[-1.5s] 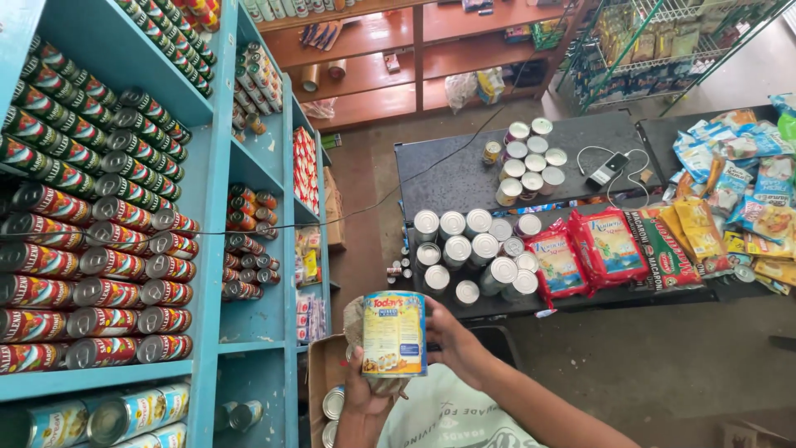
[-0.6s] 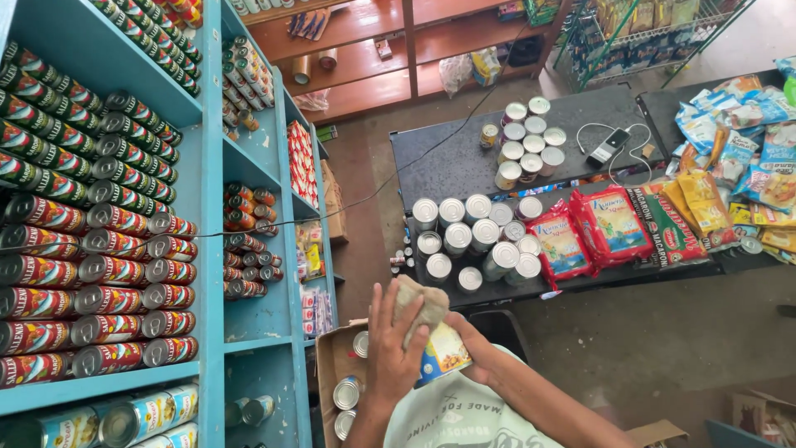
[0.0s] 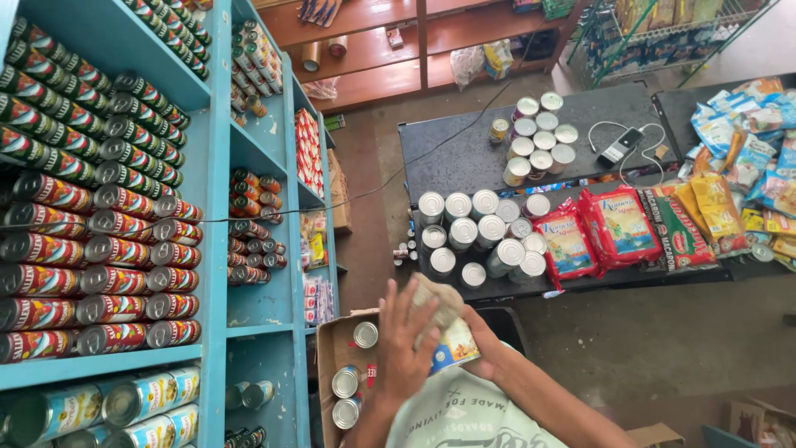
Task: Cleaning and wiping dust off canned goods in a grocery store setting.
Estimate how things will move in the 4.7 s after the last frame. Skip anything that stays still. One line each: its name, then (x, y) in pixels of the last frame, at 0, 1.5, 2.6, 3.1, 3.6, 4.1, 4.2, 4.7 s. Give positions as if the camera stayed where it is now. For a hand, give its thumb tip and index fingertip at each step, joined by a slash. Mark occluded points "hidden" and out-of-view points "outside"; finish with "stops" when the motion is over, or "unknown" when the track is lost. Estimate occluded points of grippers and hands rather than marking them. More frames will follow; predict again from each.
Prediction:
large blue and yellow Today's mixed fruit can: (450, 342) (444, 332) (453, 337) (423, 333) (434, 310) (444, 324) (448, 315) (438, 323)
beige cleaning rag: (435, 304) (418, 314) (408, 305) (378, 306) (446, 343) (427, 357) (406, 355) (396, 340)
left hand: (439, 333)/(442, 306) (427, 345)/(414, 308) (415, 333)/(402, 300) (402, 330)/(386, 304) (446, 377)/(441, 339) (422, 392)/(417, 351) (397, 383)/(401, 369) (414, 377)/(396, 337)
right hand: (458, 306)/(430, 301) (451, 307)/(440, 302) (469, 302)/(433, 315) (437, 307)/(426, 309) (456, 291)/(433, 302) (459, 295)/(433, 303) (466, 286)/(441, 289) (454, 295)/(424, 302)

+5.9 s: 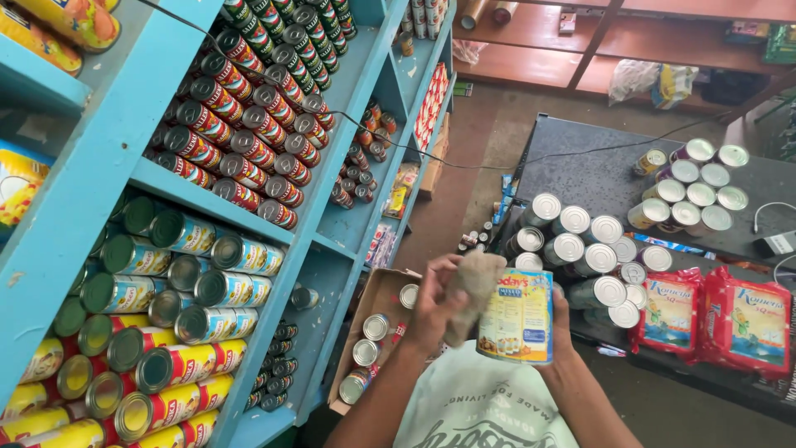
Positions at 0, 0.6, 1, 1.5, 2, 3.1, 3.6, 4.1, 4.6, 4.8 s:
large blue and yellow Today's mixed fruit can: (516, 316) (540, 344) (545, 323) (545, 326) (526, 323) (524, 349) (510, 329) (521, 335) (506, 349) (512, 329)
beige cleaning rag: (473, 289) (460, 290) (491, 305) (495, 313) (497, 306) (492, 339) (517, 348) (520, 328) (509, 317) (538, 356)
left hand: (463, 295)/(453, 263) (475, 312)/(453, 270) (511, 321)/(488, 266) (504, 318)/(482, 297) (495, 318)/(485, 306) (504, 337)/(496, 309) (535, 328)/(516, 288) (525, 337)/(527, 294) (501, 345)/(524, 326) (536, 388)/(556, 361)
right hand: (557, 288)/(510, 282) (539, 288)/(492, 288) (568, 310)/(518, 314) (573, 326)/(522, 330) (616, 361)/(558, 346) (555, 314)/(502, 306) (533, 309)/(496, 311) (541, 313)/(508, 313) (530, 319)/(499, 322) (536, 318)/(500, 323)

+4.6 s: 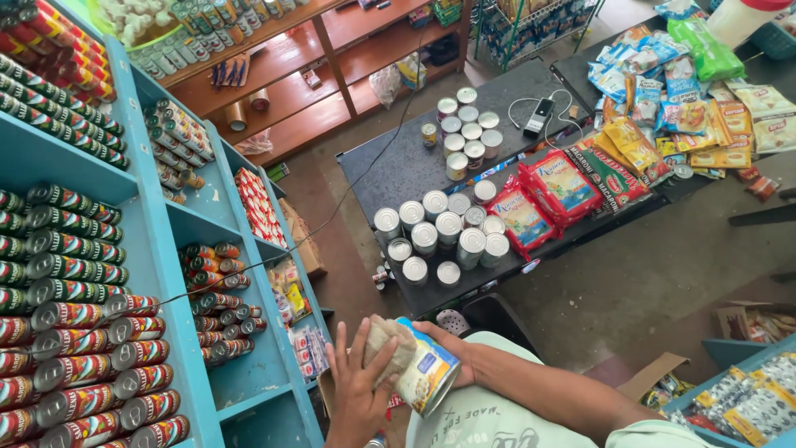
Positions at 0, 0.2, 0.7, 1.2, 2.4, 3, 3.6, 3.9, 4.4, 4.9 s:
large blue and yellow Today's mixed fruit can: (419, 367) (409, 348) (414, 346) (411, 340) (400, 370) (403, 337) (420, 355) (416, 332) (417, 347) (417, 337)
beige cleaning rag: (388, 348) (424, 362) (427, 356) (431, 351) (371, 337) (363, 343) (366, 336) (387, 352) (354, 348) (373, 347)
left hand: (399, 376)/(403, 345) (440, 389)/(438, 354) (432, 376)/(432, 350) (434, 374)/(434, 344) (354, 355)/(386, 335) (378, 361)/(366, 349) (373, 352)/(356, 325) (412, 375)/(384, 346) (372, 364)/(343, 337) (394, 370)/(365, 340)
right hand: (416, 329)/(399, 350) (418, 324)/(398, 352) (419, 322)/(401, 349) (417, 316)/(393, 344) (395, 357)/(388, 325) (395, 334)/(396, 285) (414, 324)/(404, 336) (411, 305)/(402, 321) (410, 310)/(385, 311) (413, 304)/(397, 319)

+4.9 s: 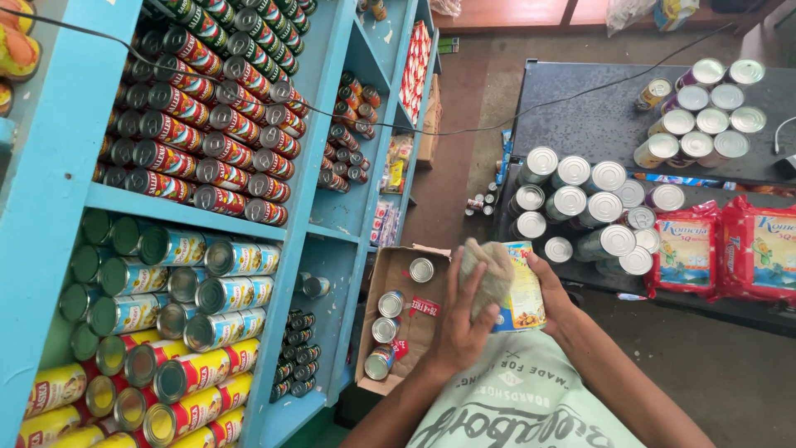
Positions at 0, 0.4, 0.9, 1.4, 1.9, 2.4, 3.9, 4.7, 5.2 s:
large blue and yellow Today's mixed fruit can: (512, 287) (507, 294) (509, 276) (515, 290) (509, 293) (500, 295) (498, 285) (513, 306) (505, 312)
beige cleaning rag: (488, 274) (462, 260) (468, 276) (474, 276) (477, 293) (466, 291) (458, 259) (470, 302) (471, 288)
left hand: (495, 308)/(483, 262) (463, 292)/(481, 274) (493, 300)/(466, 263) (475, 271)/(466, 238) (477, 284)/(464, 258) (459, 266)/(490, 277) (457, 255)/(469, 248) (475, 317)/(479, 293) (483, 295)/(485, 280)
right hand: (532, 258)/(503, 258) (538, 266)/(501, 234) (517, 259)/(511, 254) (536, 271)/(504, 270) (525, 276)/(505, 276) (521, 280)/(505, 271) (507, 292)/(493, 249) (507, 342)/(502, 265) (500, 352)/(494, 276)

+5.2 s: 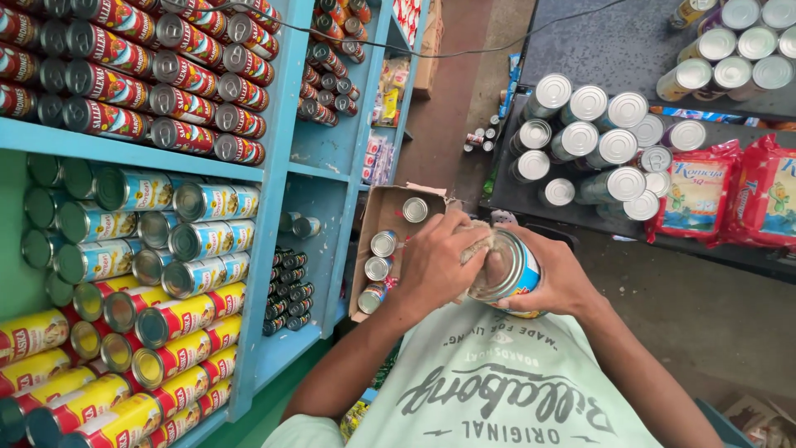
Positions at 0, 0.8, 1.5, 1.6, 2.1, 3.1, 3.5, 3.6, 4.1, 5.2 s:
large blue and yellow Today's mixed fruit can: (507, 270) (505, 271) (502, 272) (502, 277) (505, 273) (500, 278) (500, 278) (502, 272) (519, 247) (496, 262)
beige cleaning rag: (474, 244) (459, 278) (463, 247) (477, 244) (473, 302) (458, 267) (456, 277) (437, 255) (439, 274) (453, 221)
left hand: (486, 252)/(490, 236) (470, 269)/(452, 267) (474, 253)/(466, 234) (489, 253)/(480, 235) (475, 312)/(483, 299) (469, 278)/(471, 261) (465, 280)/(473, 261) (435, 242)/(443, 227) (434, 203)/(483, 210) (481, 268)/(480, 200)
right hand: (497, 311)/(499, 230) (498, 311)/(498, 233) (495, 313)/(493, 235) (492, 316)/(489, 238) (504, 317)/(497, 237) (499, 314)/(489, 240) (500, 313)/(487, 239) (502, 311)/(492, 230) (522, 313)/(554, 184) (562, 250)/(504, 215)

